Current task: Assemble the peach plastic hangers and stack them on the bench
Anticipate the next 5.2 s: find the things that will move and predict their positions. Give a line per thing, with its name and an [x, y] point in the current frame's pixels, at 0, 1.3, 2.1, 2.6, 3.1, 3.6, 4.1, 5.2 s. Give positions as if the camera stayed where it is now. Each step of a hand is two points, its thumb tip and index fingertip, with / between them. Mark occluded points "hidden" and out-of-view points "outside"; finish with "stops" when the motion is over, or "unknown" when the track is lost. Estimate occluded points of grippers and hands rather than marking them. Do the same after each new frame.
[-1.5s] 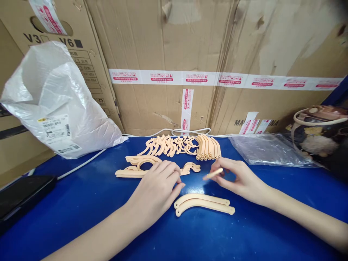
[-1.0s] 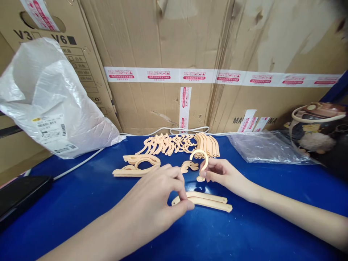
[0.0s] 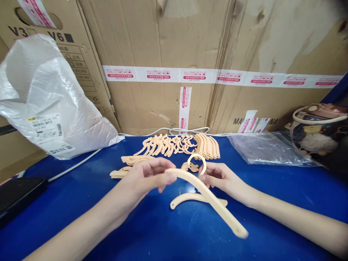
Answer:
peach plastic hanger hook: [203, 160] [207, 161] [204, 164] [206, 163] [201, 177] [207, 159] [205, 163] [207, 162]
long peach hanger arm: [209, 196] [175, 187] [178, 189] [174, 189] [175, 179] [174, 184] [177, 188] [176, 188]
left hand: [179, 175]/[176, 174] [182, 187]/[179, 198] [186, 194]/[197, 189] [182, 194]/[195, 185] [181, 184]/[190, 169] [185, 187]/[192, 181] [186, 192]/[197, 184] [184, 195]/[195, 184]
right hand: [198, 178]/[201, 181] [200, 177]/[204, 174] [201, 175]/[193, 162] [201, 176]/[193, 158] [197, 187]/[187, 166] [202, 171]/[197, 157] [202, 174]/[193, 160] [201, 175]/[194, 158]

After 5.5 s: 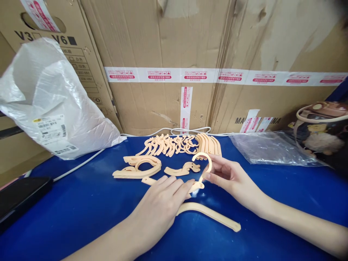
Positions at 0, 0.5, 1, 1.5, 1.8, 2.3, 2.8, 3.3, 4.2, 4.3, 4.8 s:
peach plastic hanger hook: [209, 162] [197, 157] [189, 157] [194, 164] [194, 165] [196, 164] [198, 170] [198, 188] [205, 170] [207, 171] [210, 173]
long peach hanger arm: [171, 186] [174, 187] [175, 200] [171, 213] [171, 214] [173, 213] [178, 212] [163, 206] [205, 206] [207, 203] [211, 187]
long peach hanger arm: [210, 212] [207, 211] [211, 191] [210, 192] [210, 193] [207, 196] [207, 201] [201, 167] [210, 164] [210, 165] [212, 168]
left hand: [186, 192]/[195, 183] [192, 183]/[191, 189] [194, 178]/[194, 189] [198, 181]/[204, 185] [199, 185]/[203, 189] [202, 188]/[204, 190] [199, 195]/[200, 211] [198, 202]/[186, 214] [203, 211]/[201, 210] [204, 206]/[201, 202] [187, 180]/[195, 171]
right hand: [202, 174]/[195, 160] [196, 209]/[197, 196] [212, 186]/[211, 197] [204, 197]/[195, 191] [205, 199]/[198, 193] [206, 202]/[199, 202] [204, 203]/[198, 207] [208, 193]/[205, 184] [220, 178]/[216, 183] [222, 176]/[217, 180] [223, 172]/[221, 177]

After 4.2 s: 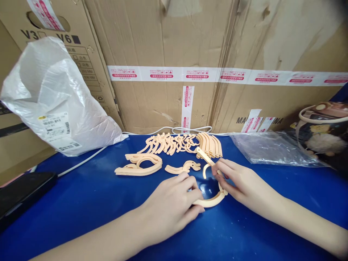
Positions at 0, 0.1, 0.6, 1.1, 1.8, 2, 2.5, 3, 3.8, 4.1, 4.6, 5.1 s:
peach plastic hanger hook: [206, 168] [207, 169] [211, 172] [211, 167] [209, 168] [209, 166] [206, 171] [205, 174] [202, 173] [198, 175] [204, 167] [208, 162]
long peach hanger arm: [206, 203] [207, 200] [211, 186] [212, 192] [209, 189] [209, 190] [207, 193] [207, 198] [205, 199] [207, 198] [212, 203] [207, 200]
long peach hanger arm: [210, 162] [210, 163] [213, 167] [216, 164] [215, 162] [216, 160] [212, 165] [211, 169] [206, 167] [200, 169] [206, 161] [216, 158]
small peach hanger end clip: [184, 167] [184, 167] [185, 167] [185, 166] [181, 183] [186, 187] [184, 196] [184, 201] hidden hidden [176, 170] [187, 176]
left hand: [203, 208]/[201, 207] [204, 203]/[201, 199] [187, 178]/[196, 169] [168, 175]/[192, 162] [187, 186]/[182, 197] [187, 188]/[185, 202] [187, 195]/[180, 199] [188, 200]/[179, 203] [191, 206]/[184, 209] [189, 206]/[181, 211] [179, 206]/[193, 209] [175, 192]/[191, 198]
right hand: [220, 176]/[217, 181] [222, 175]/[217, 178] [224, 170]/[221, 176] [212, 195]/[211, 198] [208, 195]/[199, 188] [208, 195]/[197, 186] [206, 198]/[198, 195] [207, 202]/[199, 202] [206, 209]/[201, 195] [215, 177]/[209, 179] [219, 171]/[210, 170] [219, 168]/[213, 166]

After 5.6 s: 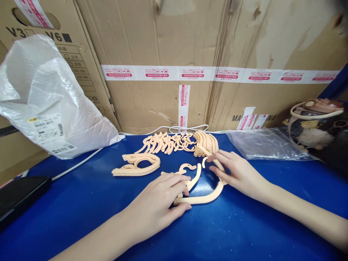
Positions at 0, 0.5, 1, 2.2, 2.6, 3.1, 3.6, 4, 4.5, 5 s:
peach plastic hanger hook: [204, 160] [203, 162] [200, 168] [193, 202] [191, 199] [186, 184] hidden hidden hidden hidden
long peach hanger arm: [202, 200] [201, 203] [206, 203] [187, 234] [175, 211] [175, 173] [177, 173] [176, 170] [174, 172] [172, 173]
long peach hanger arm: [212, 157] [211, 159] [206, 164] [208, 216] [198, 215] [188, 202] [191, 199] [191, 186] [193, 187] [192, 189]
small peach hanger end clip: [191, 184] [197, 194] hidden [186, 196] [190, 188] [188, 171] hidden hidden hidden hidden
small peach hanger end clip: [181, 170] [181, 170] [181, 170] [183, 169] [207, 159] [219, 183] [217, 165] [209, 173] [213, 178] [214, 183]
left hand: [188, 204]/[188, 201] [186, 208]/[195, 200] [186, 204]/[196, 207] [180, 192]/[185, 197] [184, 195]/[184, 194] [179, 175]/[182, 173] [201, 205]/[198, 187] [195, 188]/[193, 191] [195, 192]/[200, 186] [194, 193]/[201, 188]
right hand: [212, 167]/[208, 164] [210, 169]/[207, 166] [208, 175]/[203, 171] [192, 168]/[192, 168] [215, 149]/[216, 153] [209, 173]/[207, 186] [214, 167]/[208, 168] [210, 174]/[203, 170] [208, 182]/[214, 192] [210, 187]/[213, 192]

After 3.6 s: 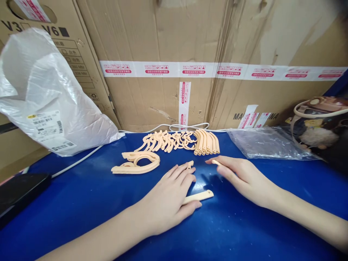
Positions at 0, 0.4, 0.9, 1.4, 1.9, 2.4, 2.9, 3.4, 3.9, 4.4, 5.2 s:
peach plastic hanger hook: hidden hidden hidden hidden hidden hidden hidden [178, 184] [183, 178] [197, 184] [196, 189]
long peach hanger arm: [177, 172] [175, 168] [173, 170] [172, 171] [173, 173] [172, 174] [172, 174] [170, 171] [172, 170] [181, 201] [196, 214]
long peach hanger arm: [190, 198] [190, 185] [193, 186] [192, 188] [193, 189] [193, 191] [194, 191] [190, 207] [196, 212] [210, 200] [209, 188]
small peach hanger end clip: hidden hidden hidden hidden hidden hidden hidden hidden hidden [182, 179] [185, 200]
small peach hanger end clip: [217, 164] [209, 172] [214, 178] [215, 182] [216, 186] [218, 189] [220, 192] [219, 199] [194, 203] [204, 179] [188, 186]
left hand: [200, 204]/[198, 186] [195, 187]/[192, 190] [194, 191]/[199, 184] [194, 192]/[201, 187] [194, 194]/[201, 187] [195, 197]/[196, 199] [194, 198]/[197, 200] [180, 184]/[190, 180] [185, 182]/[189, 176] [171, 179]/[190, 177] [191, 224]/[197, 182]
right hand: [215, 166]/[209, 167] [210, 173]/[203, 169] [208, 181]/[214, 191] [210, 186]/[213, 191] [211, 188]/[209, 188] [210, 189]/[213, 191] [211, 191]/[218, 196] [223, 205]/[218, 210] [213, 223]/[209, 218] [214, 181]/[205, 189] [208, 177]/[205, 176]

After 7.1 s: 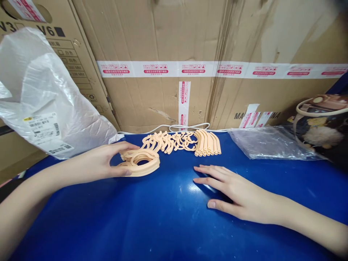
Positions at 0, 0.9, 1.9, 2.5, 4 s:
pair of long peach hanger arms: [217, 141] [217, 141] [217, 141] [217, 141] [205, 191]
left hand: [136, 163]/[141, 149] [136, 167]/[141, 151] [121, 149]/[123, 143] [183, 211]/[190, 180] [192, 208]/[190, 184]

